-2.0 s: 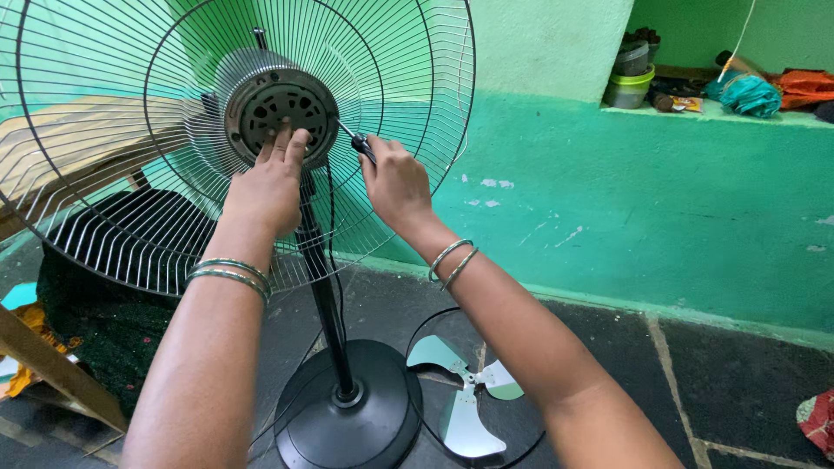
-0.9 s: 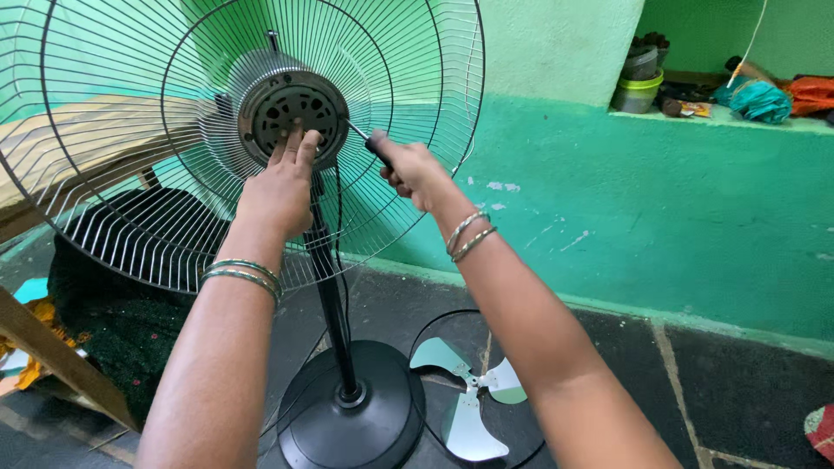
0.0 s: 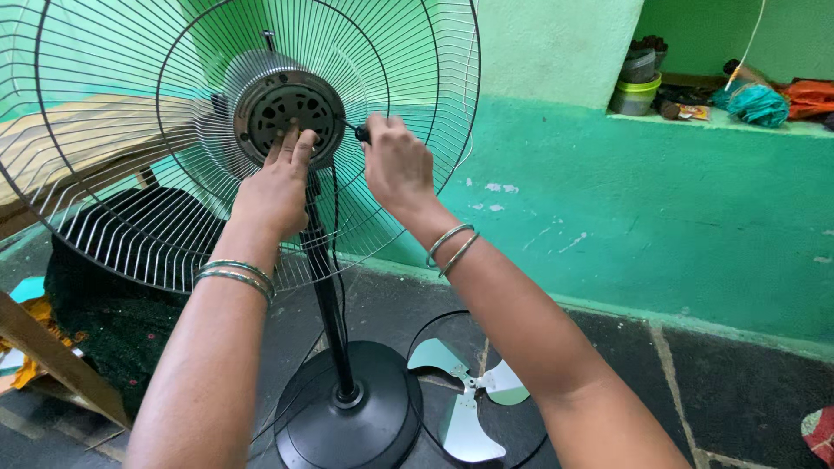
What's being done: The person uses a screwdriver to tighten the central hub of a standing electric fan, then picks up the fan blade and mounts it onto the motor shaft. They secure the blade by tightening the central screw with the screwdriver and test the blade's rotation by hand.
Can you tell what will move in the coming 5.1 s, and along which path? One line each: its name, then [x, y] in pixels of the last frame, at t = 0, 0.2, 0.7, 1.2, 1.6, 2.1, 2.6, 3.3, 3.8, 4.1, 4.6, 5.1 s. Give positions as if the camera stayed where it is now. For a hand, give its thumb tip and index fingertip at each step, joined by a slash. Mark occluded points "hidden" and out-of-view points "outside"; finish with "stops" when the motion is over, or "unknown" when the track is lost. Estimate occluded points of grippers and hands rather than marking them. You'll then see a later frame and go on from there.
black-handled screwdriver: [362, 133] [359, 136] [330, 112] [311, 108] [307, 115] [321, 104] [320, 105] [263, 159] [258, 160] [258, 161] [251, 157] [291, 136]
left hand: [285, 210]/[308, 130] [283, 207]/[308, 129] [285, 208]/[307, 130] [293, 208]/[306, 131] [295, 206]/[307, 132] [289, 208]/[307, 132] [290, 209]/[304, 132] [323, 187]/[308, 130] [321, 183]/[304, 134] [320, 183]/[308, 144] [323, 177]/[305, 134] [301, 196]/[298, 129]
right hand: [364, 146]/[375, 135] [365, 131]/[378, 151] [337, 135]/[347, 117] [317, 132]/[330, 102] [311, 141]/[327, 111] [332, 95]/[341, 137] [335, 93]/[344, 129] [273, 178]/[287, 158] [275, 181]/[283, 159] [264, 177]/[285, 155] [255, 175]/[278, 164] [303, 145]/[313, 151]

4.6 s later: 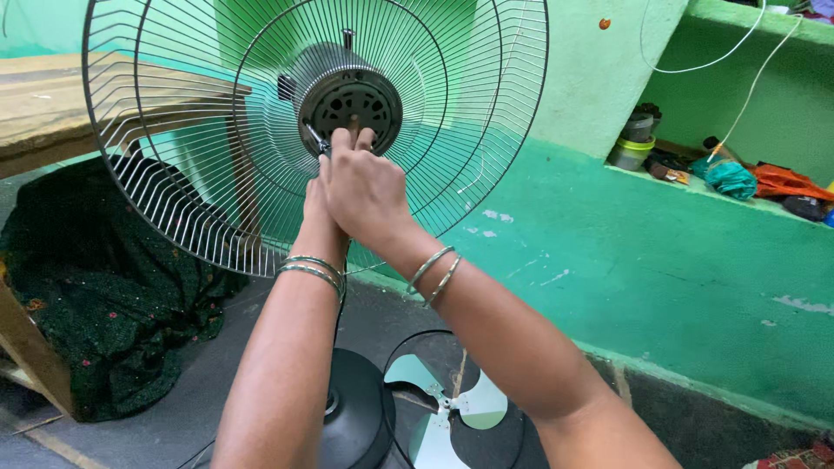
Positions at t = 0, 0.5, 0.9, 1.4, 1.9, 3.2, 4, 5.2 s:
black-handled screwdriver: [323, 146] [363, 133] [391, 116] [384, 107] [379, 112] [402, 108] [438, 57] [406, 112]
left hand: [375, 177]/[367, 133] [353, 191]/[365, 127] [347, 198]/[368, 130] [346, 195]/[366, 129] [352, 205]/[367, 127] [352, 206]/[371, 130] [353, 208]/[377, 129] [352, 214]/[377, 132]
right hand: [325, 163]/[345, 157] [375, 143]/[378, 151] [388, 129]/[405, 118] [398, 108]/[394, 134] [377, 123]/[396, 114] [399, 114]/[408, 115] [434, 60]/[448, 52] [409, 125]/[415, 106]

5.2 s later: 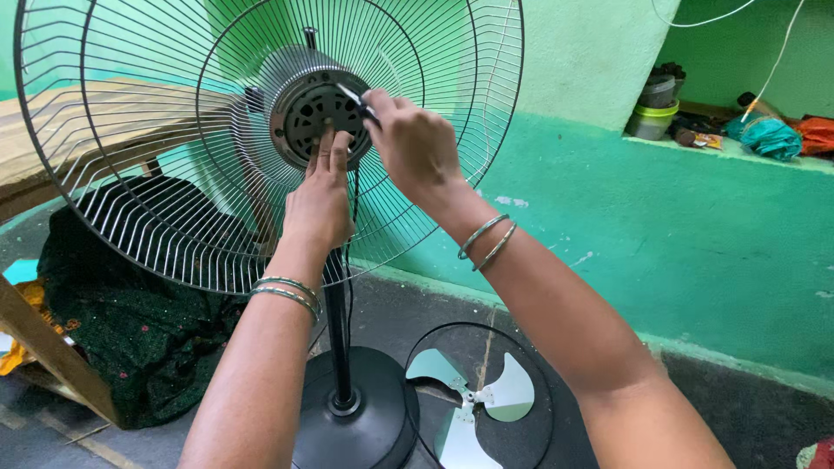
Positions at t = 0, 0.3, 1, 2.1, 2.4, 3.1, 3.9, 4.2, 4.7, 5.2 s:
black-handled screwdriver: [364, 107] [358, 111] [295, 139] hidden hidden hidden [380, 200] [414, 115] [375, 86] [357, 101]
left hand: [327, 218]/[343, 130] [331, 215]/[342, 129] [338, 214]/[320, 170] [318, 78]/[310, 81] [293, 81]/[290, 73] [291, 93]/[310, 51] [301, 195]/[327, 125] [314, 177]/[335, 127] [321, 178]/[335, 130] [321, 187]/[333, 129]
right hand: [368, 120]/[372, 99] [364, 132]/[368, 105] [308, 162]/[323, 127] [315, 168]/[319, 150] [317, 163]/[319, 147] [321, 168]/[322, 166] [395, 192]/[394, 186] [410, 132]/[420, 100] [377, 100]/[380, 70] [367, 124]/[358, 92]

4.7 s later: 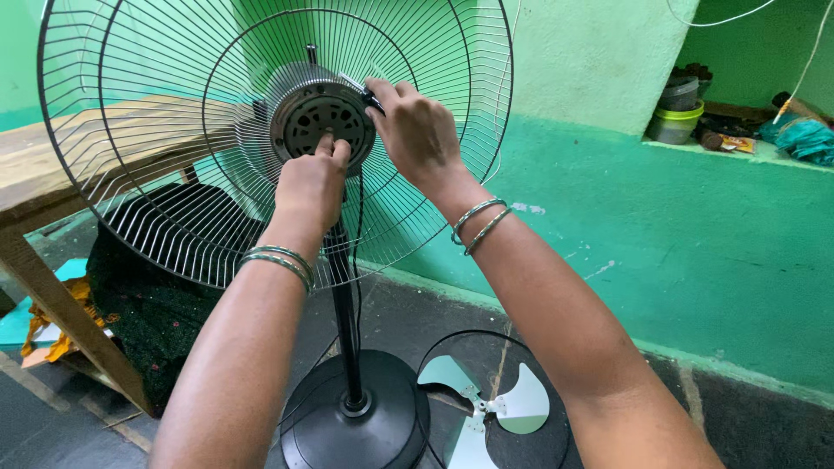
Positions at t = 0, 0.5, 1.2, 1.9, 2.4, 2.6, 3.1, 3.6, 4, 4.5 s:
black-handled screwdriver: [369, 98] [354, 113] [364, 115] [364, 104] [367, 91] [356, 91] [351, 112] [373, 123] [367, 102] [370, 104]
left hand: [324, 186]/[337, 140] [324, 195]/[335, 139] [327, 192]/[337, 138] [340, 186]/[343, 137] stops
right hand: [371, 111]/[373, 83] [363, 135]/[354, 104] [371, 129]/[371, 102] [363, 116]/[367, 96] [361, 95]/[368, 84] [361, 125]/[362, 95] [360, 138]/[361, 110] [370, 132]/[375, 113] [364, 115]/[369, 95] [367, 108]/[373, 91]

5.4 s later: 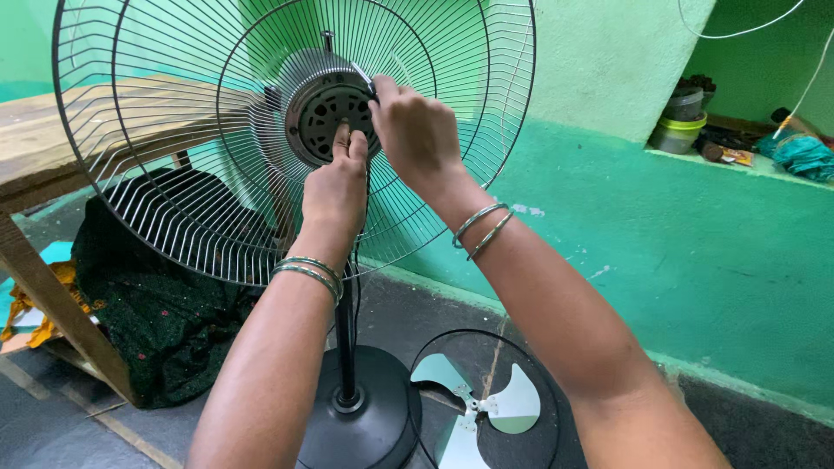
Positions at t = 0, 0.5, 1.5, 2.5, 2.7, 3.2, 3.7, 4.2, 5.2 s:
black-handled screwdriver: [370, 86] [380, 87] [399, 89] [367, 103] [383, 106] [381, 101] [393, 86] [380, 97] [382, 112]
right hand: [373, 105]/[383, 89] [378, 90]/[384, 77] [396, 94]/[402, 85] [372, 118]/[379, 103] [382, 115]/[387, 94] [378, 114]/[387, 92] [390, 90]/[397, 78] [379, 105]/[382, 83] [380, 115]/[388, 101]

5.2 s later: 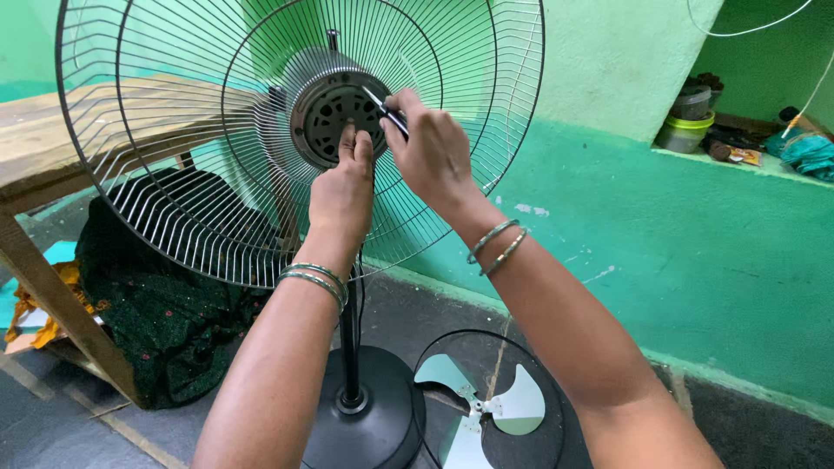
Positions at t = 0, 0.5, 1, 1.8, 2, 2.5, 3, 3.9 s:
black-handled screwdriver: [387, 112] [403, 99] [400, 92] [395, 107] [389, 104] [391, 100] [385, 101] [376, 94]
right hand: [385, 116]/[393, 101] [398, 109]/[406, 94] [394, 101]/[403, 85] [391, 114]/[400, 102] [385, 113]/[396, 99] [389, 108]/[400, 98] [385, 113]/[396, 98] [381, 128]/[384, 97]

